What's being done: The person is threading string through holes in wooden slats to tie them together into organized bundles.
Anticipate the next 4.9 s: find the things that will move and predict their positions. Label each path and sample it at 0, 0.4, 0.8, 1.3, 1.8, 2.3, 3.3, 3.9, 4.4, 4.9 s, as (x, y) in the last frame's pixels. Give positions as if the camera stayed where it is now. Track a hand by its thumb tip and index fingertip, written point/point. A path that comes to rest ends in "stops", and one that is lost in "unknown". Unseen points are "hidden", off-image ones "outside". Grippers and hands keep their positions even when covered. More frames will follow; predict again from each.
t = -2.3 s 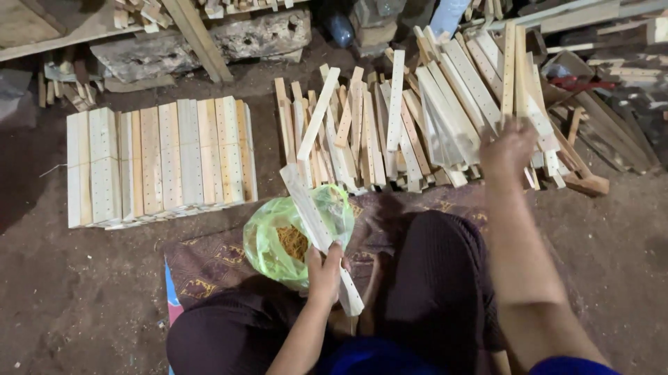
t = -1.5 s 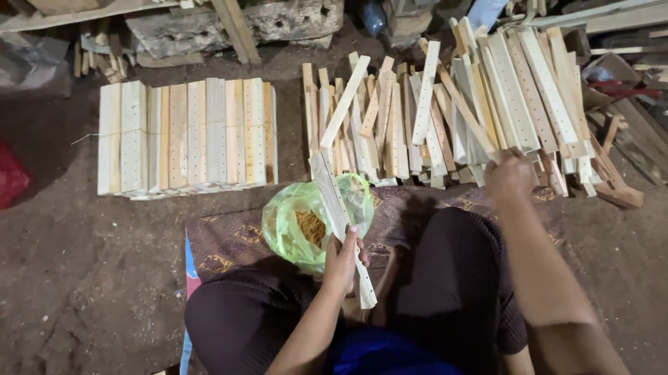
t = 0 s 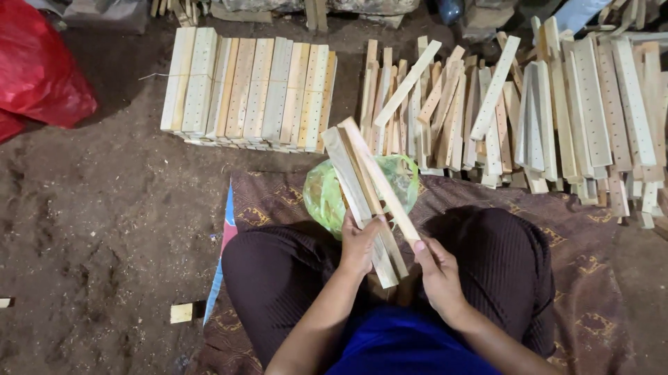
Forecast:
bundle of tan wooden slats: (361, 206) (362, 203) (359, 202) (354, 214) (347, 218) (356, 218) (360, 208) (322, 205) (333, 200) (351, 207)
left hand: (379, 222)/(365, 205) (371, 212)/(366, 200) (379, 217)/(365, 198) (340, 194)/(348, 179) (344, 191)/(349, 190) (352, 187)/(356, 188) (372, 203)/(369, 198) (333, 200)/(334, 201) (343, 199)/(342, 192) (364, 213)/(358, 204)
right hand: (419, 246)/(408, 249) (396, 257)/(398, 236) (397, 253)/(394, 227) (384, 279)/(381, 265) (380, 281)/(381, 262) (378, 267)/(372, 265) (380, 296)/(391, 248) (373, 193)/(371, 190) (365, 203)/(361, 196) (398, 182)/(395, 190)

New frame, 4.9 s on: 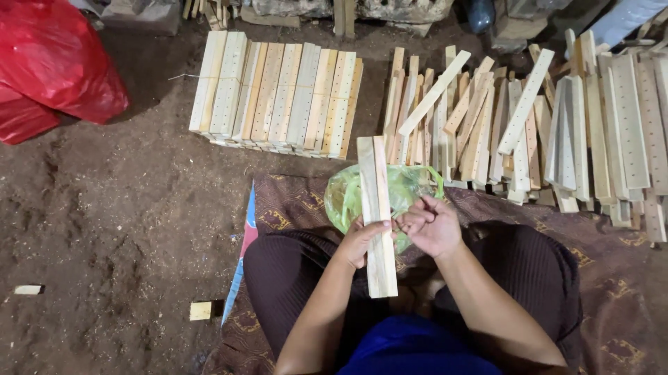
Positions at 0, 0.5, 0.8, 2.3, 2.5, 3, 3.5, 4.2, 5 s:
bundle of tan wooden slats: (377, 217) (397, 235) (406, 241) (414, 218) (401, 230) (407, 248) (438, 210) (426, 218) (419, 217)
left hand: (390, 224)/(383, 214) (402, 251)/(398, 241) (409, 265)/(406, 254) (417, 251)/(412, 243) (396, 262)/(396, 259) (410, 270)/(410, 262) (422, 252)/(403, 252) (417, 260)/(400, 264) (418, 258)/(402, 264)
right hand: (427, 194)/(424, 202) (445, 178)/(454, 150) (438, 197)/(432, 165) (452, 152)/(461, 129) (444, 165)/(443, 142) (436, 164)/(433, 158) (491, 135)/(466, 136) (438, 175)/(427, 178) (439, 172)/(410, 186)

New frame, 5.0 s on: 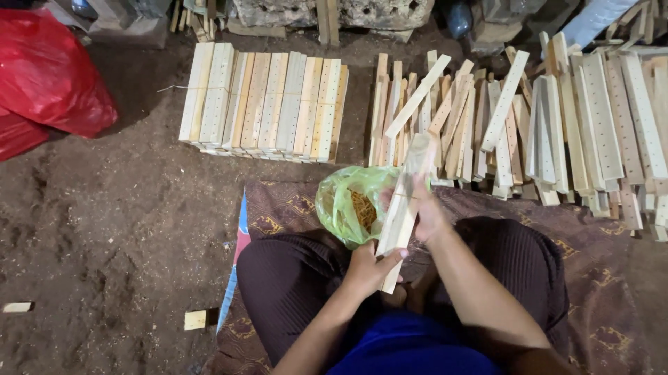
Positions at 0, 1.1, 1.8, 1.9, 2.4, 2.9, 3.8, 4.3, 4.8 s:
bundle of tan wooden slats: (405, 211) (416, 209) (419, 201) (416, 200) (395, 202) (339, 157) (248, 91) (243, 90) (238, 93)
left hand: (405, 250)/(390, 257) (410, 249)/(395, 251) (415, 259)/(405, 249) (409, 255)/(401, 250) (393, 256)/(389, 246) (339, 191)/(341, 194) (234, 137)/(229, 144) (234, 139)/(219, 142) (235, 148)/(216, 149)
right hand: (423, 168)/(396, 182) (421, 181)/(409, 191) (426, 167)/(413, 166) (420, 171)/(408, 169) (400, 195)/(397, 191) (325, 170)/(352, 154) (247, 105)/(261, 90) (246, 105)/(255, 87) (300, 104)/(302, 98)

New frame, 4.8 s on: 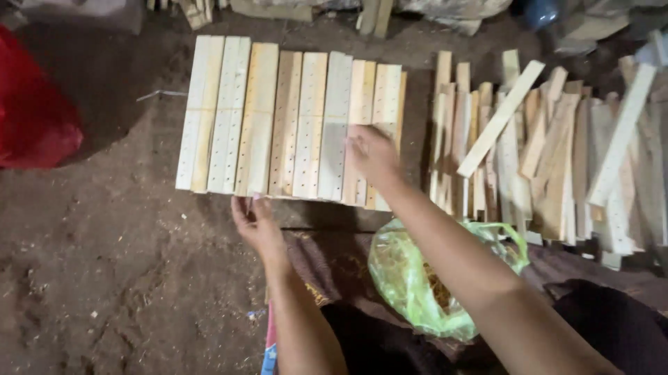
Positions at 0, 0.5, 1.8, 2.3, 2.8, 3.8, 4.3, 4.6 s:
bundle of pale drilled slats: hidden hidden (436, 272) (491, 289) (498, 290) (478, 296) (467, 292) (468, 294)
grey-white wooden slats: outside outside outside outside outside outside (613, 188) (613, 188)
left hand: (258, 199)/(231, 199) (293, 209)/(261, 210) (440, 289)/(439, 282) (488, 302)/(494, 303) (517, 322)/(508, 311) (508, 317)/(497, 319) (495, 311)/(479, 305) (498, 317)/(482, 306)
right hand: (346, 141)/(349, 132) (511, 205)/(511, 192) (516, 225)/(514, 219) (508, 368)/(510, 340) outside (633, 224)/outside (585, 207)/(585, 203) (576, 194)/(575, 172)

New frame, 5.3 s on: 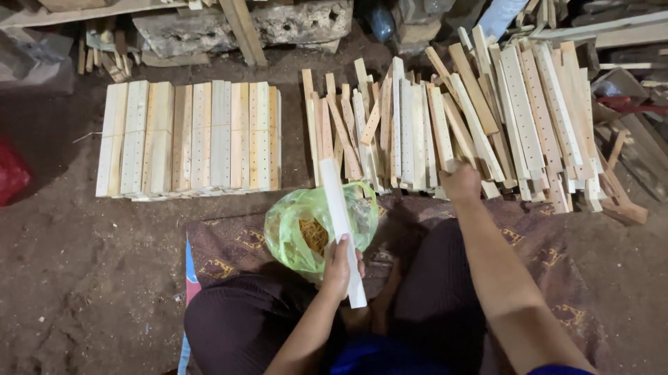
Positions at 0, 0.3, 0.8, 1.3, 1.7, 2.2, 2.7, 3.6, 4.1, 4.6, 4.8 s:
bundle of pale drilled slats: (343, 233) (341, 224) (324, 227) (326, 227) (316, 224) (312, 222) (322, 221) (287, 250) (291, 249) (313, 246) (321, 246)
left hand: (343, 233)/(353, 244) (342, 224)/(356, 238) (341, 238)/(346, 233) (349, 246)/(346, 231) (333, 230)/(330, 229) (336, 240)/(328, 234) (347, 242)/(335, 238) (295, 240)/(295, 240) (298, 237)/(298, 239) (327, 243)/(326, 238) (338, 246)/(336, 243)
right hand: (440, 174)/(452, 171) (421, 220)/(427, 206) (364, 277)/(364, 254) (363, 277)/(361, 249) (362, 321)/(353, 264) (363, 305)/(361, 268) (348, 294)/(348, 286) (346, 228)/(346, 224) (324, 235)/(322, 231) (337, 235)/(338, 240) (353, 219)/(360, 234)

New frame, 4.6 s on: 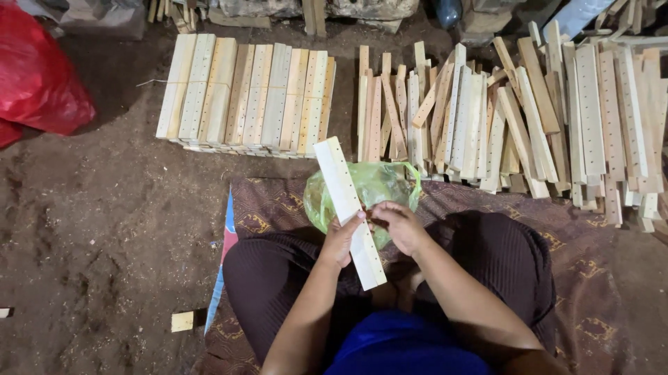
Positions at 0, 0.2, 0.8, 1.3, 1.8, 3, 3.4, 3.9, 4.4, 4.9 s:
bundle of pale drilled slats: (350, 214) (359, 215) (357, 224) (375, 231) (384, 238) (380, 224) (375, 227) (369, 240) (381, 239) (415, 206)
left hand: (365, 213)/(362, 209) (376, 217)/(373, 214) (373, 231)/(368, 230) (382, 251)/(361, 254) (388, 263)/(379, 262) (388, 231)/(382, 247) (384, 246)/(376, 253) (370, 259)/(365, 264) (385, 254)/(382, 257) (385, 266)/(384, 259)
right hand: (375, 207)/(374, 212) (392, 195)/(397, 210) (394, 192)/(397, 167) (399, 206)/(394, 162) (409, 206)/(404, 182) (412, 152)/(417, 131) (404, 165)/(408, 133) (393, 180)/(384, 158) (445, 140)/(399, 144) (472, 134)/(445, 136)

